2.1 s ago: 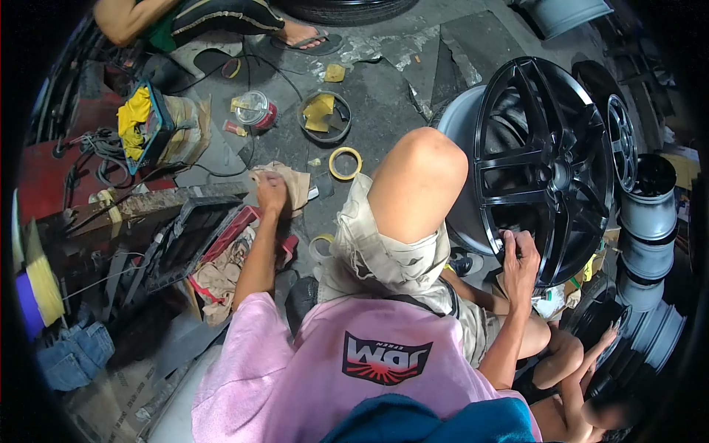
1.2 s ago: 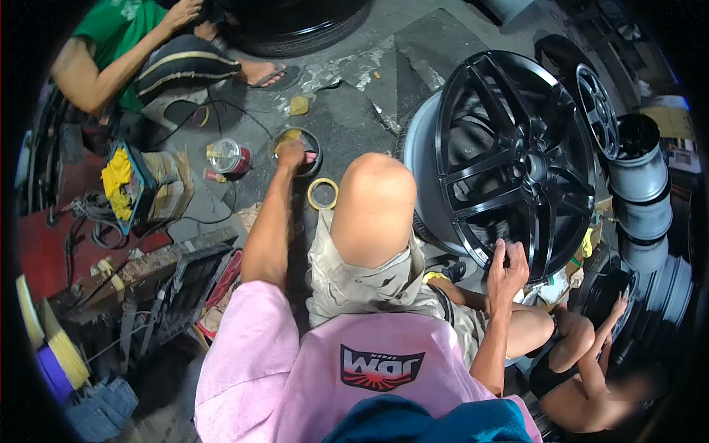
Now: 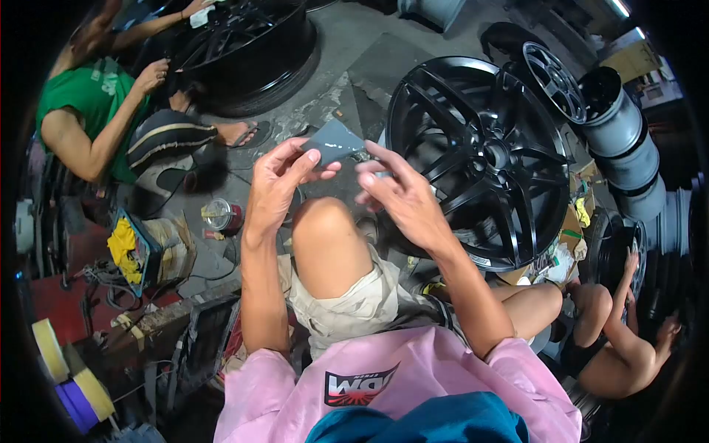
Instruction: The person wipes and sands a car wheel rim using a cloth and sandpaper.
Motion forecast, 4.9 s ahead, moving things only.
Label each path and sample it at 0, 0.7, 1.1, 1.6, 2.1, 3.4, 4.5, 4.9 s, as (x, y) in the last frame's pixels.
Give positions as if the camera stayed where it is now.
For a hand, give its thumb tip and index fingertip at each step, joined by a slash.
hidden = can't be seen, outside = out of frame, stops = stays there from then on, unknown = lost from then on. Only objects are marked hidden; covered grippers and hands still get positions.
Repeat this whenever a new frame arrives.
beige cloth: (284, 271) (262, 272) (220, 226) (505, 234) (501, 255) (524, 240) (519, 211) (519, 218)
small gray sandpaper piece: (333, 142) (442, 236) (438, 274) (472, 281) (504, 287) (473, 322) (534, 319) (554, 304)
left hand: (315, 152)/(323, 143) (284, 289)/(265, 269) (192, 224)/(198, 208) (515, 281)/(511, 254) (499, 226)/(488, 239) (525, 271)/(532, 249) (502, 231)/(522, 213) (508, 238)/(525, 219)
right hand: (363, 177)/(366, 150) (443, 237)/(436, 233) (433, 272)/(437, 271) (486, 274)/(468, 254) (506, 289)/(487, 288) (481, 331)/(473, 331) (524, 318)/(527, 321) (549, 301)/(549, 301)

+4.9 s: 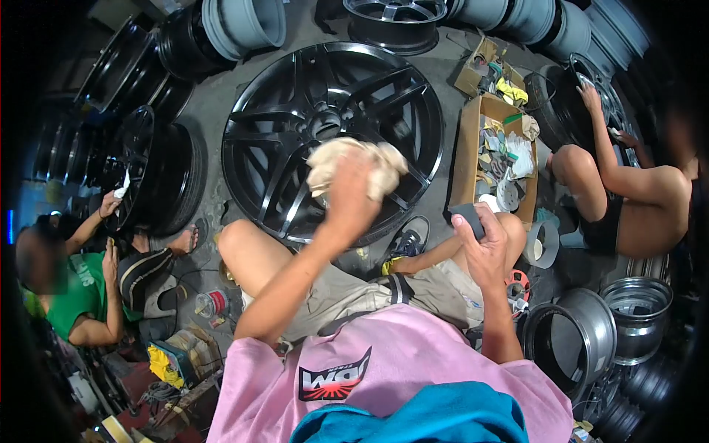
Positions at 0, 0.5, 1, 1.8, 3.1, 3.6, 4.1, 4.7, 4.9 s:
beige cloth: (354, 167) (302, 150) (289, 127) (292, 126) stops
small gray sandpaper piece: (466, 218) (421, 209) (422, 196) (425, 188) (395, 155) (363, 131) (351, 102) (341, 114) (341, 115)
left hand: (375, 188)/(373, 160) (273, 141)/(271, 130) (261, 124)/(251, 124) (265, 115)/(256, 119) stops
right hand: (453, 219)/(458, 219) (415, 212)/(415, 194) (418, 214)/(417, 193) (424, 204)/(424, 183) (402, 173)/(394, 153) (368, 149)/(360, 132) (358, 117)/(350, 105) (345, 134)/(347, 128) (347, 131)/(348, 121)

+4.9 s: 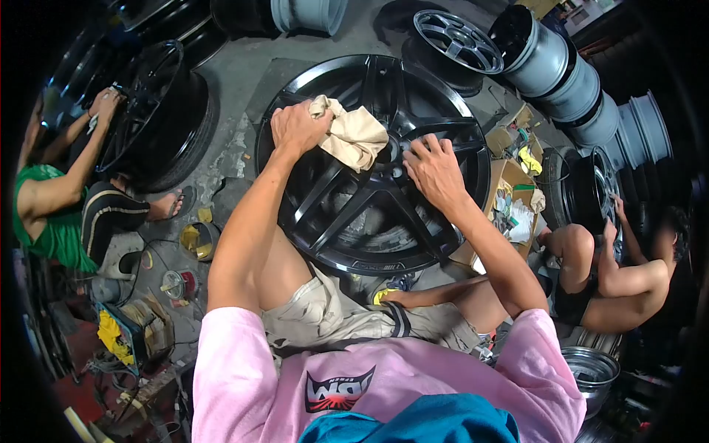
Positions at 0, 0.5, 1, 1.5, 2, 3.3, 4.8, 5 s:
beige cloth: (352, 134) (352, 134) (352, 134) (354, 134) (349, 134) (419, 155) (432, 156) (460, 197)
small gray sandpaper piece: (409, 147) (406, 160) (416, 154) (413, 164) (450, 149) (496, 221) (501, 227) (502, 227)
left hand: (328, 111)/(313, 113) (329, 111)/(312, 113) (328, 110)/(312, 113) (328, 111)/(312, 114) (326, 110)/(310, 111) (445, 179)/(435, 152) (412, 189)/(412, 163) (443, 246)/(457, 220)
right hand: (409, 166)/(412, 156) (402, 173)/(406, 162) (413, 170)/(414, 156) (416, 184)/(412, 166) (447, 166)/(448, 153) (508, 225)/(498, 219) (514, 220)/(505, 229) (514, 222)/(505, 233)

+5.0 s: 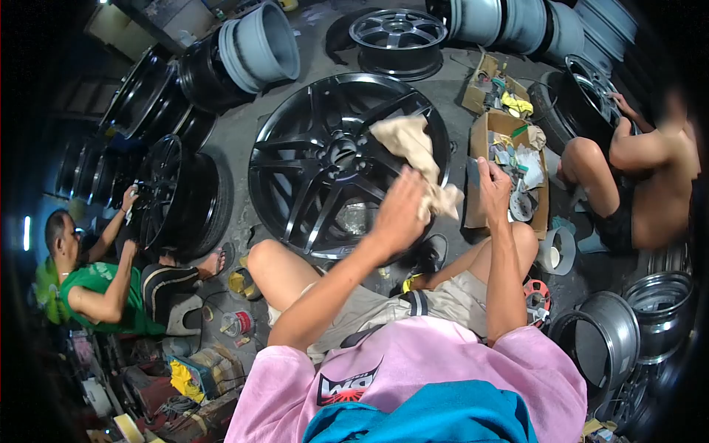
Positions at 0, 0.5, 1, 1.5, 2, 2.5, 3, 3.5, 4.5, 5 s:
beige cloth: (415, 161) (362, 147) (412, 188) (338, 126) (355, 137) (281, 108) (315, 132) (319, 136) stops
small gray sandpaper piece: (473, 171) (479, 175) (473, 177) (463, 180) (457, 186) (461, 169) (370, 161) (369, 171) (372, 177) (458, 101)
left hand: (421, 211)/(421, 182) (324, 148)/(316, 138) (400, 227)/(418, 203) (333, 143)/(327, 147) (377, 181)/(365, 173) (241, 63)/(243, 72) (330, 150)/(321, 146) (310, 189)/(305, 182) (334, 218)/(318, 177) (308, 169)/(298, 164)
right hand: (480, 160)/(482, 174) (488, 162)/(488, 174) (480, 164)/(481, 175) (467, 167)/(471, 178) (462, 174)/(465, 184) (474, 160)/(463, 156) (375, 170)/(369, 159) (381, 178)/(366, 166) (374, 182)/(369, 176) (456, 100)/(453, 97)

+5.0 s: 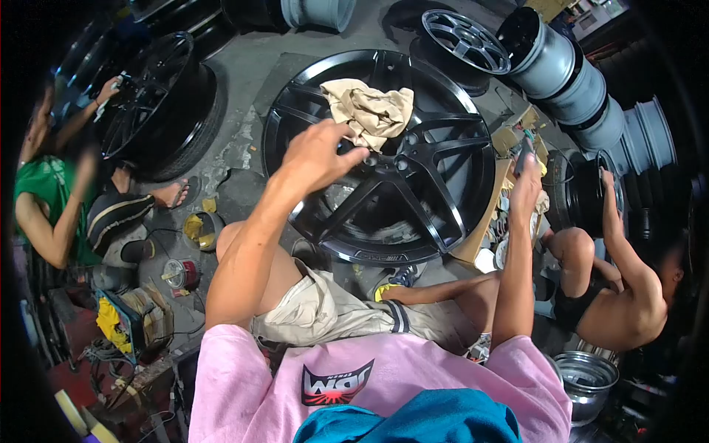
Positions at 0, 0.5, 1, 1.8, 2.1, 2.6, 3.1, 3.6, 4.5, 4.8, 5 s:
beige cloth: (369, 111) (369, 111) (369, 111) (396, 124) (395, 176) (391, 145) (351, 181) (392, 159) (351, 151) (379, 123) (385, 131)
small gray sandpaper piece: (523, 156) (450, 134) (451, 150) (447, 168) stops
left hand: (363, 151)/(348, 136) (276, 174)/(273, 203) (269, 138)/(262, 169) (405, 139)/(403, 116) (401, 199)/(398, 183) (392, 166)/(392, 142) (380, 216)/(379, 202) (420, 178)/(430, 160) (368, 161)/(353, 144) (404, 146)/(399, 125) (409, 162)/(412, 142)
right hand: (525, 157)/(518, 149) (444, 132)/(453, 139) (446, 147)/(451, 157) (444, 165)/(449, 175) (444, 164)/(448, 175) (445, 167)/(448, 177) (447, 168)/(451, 179) (449, 168)/(451, 177) (448, 166)/(451, 176) stops

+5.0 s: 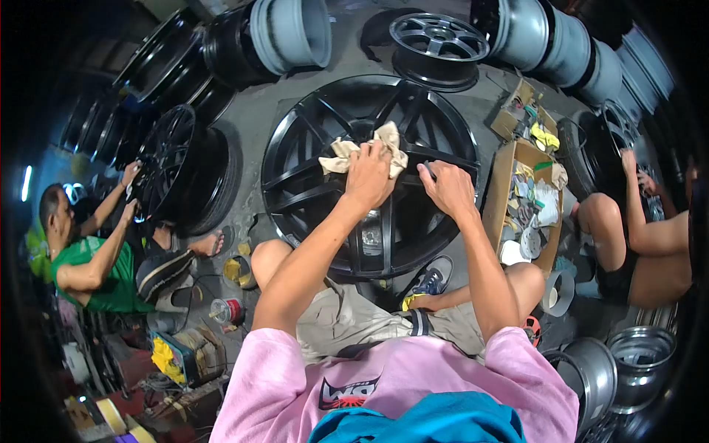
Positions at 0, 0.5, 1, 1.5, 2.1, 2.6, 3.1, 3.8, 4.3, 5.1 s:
beige cloth: (366, 153) (313, 127) (359, 142) (373, 137) (368, 164) (361, 166) (386, 274) (372, 183) stops
small gray sandpaper piece: (428, 168) (429, 169) (427, 170) (428, 169) (429, 169) (430, 166) (433, 167) (417, 249) (440, 223) (417, 235)
left hand: (392, 175)/(389, 156) (313, 126)/(298, 125) (370, 141)/(363, 131) (388, 135)/(377, 135) (383, 190)/(374, 172) (376, 183)/(367, 173) (387, 302)/(388, 284) (379, 194)/(376, 178) stops
right hand: (420, 168)/(432, 176) (421, 168)/(432, 175) (421, 169)/(431, 173) (423, 168)/(433, 173) (421, 168)/(430, 167) (422, 166)/(430, 165) (425, 165)/(431, 166) (420, 269)/(416, 256) (438, 231)/(446, 227) (420, 251)/(424, 247)

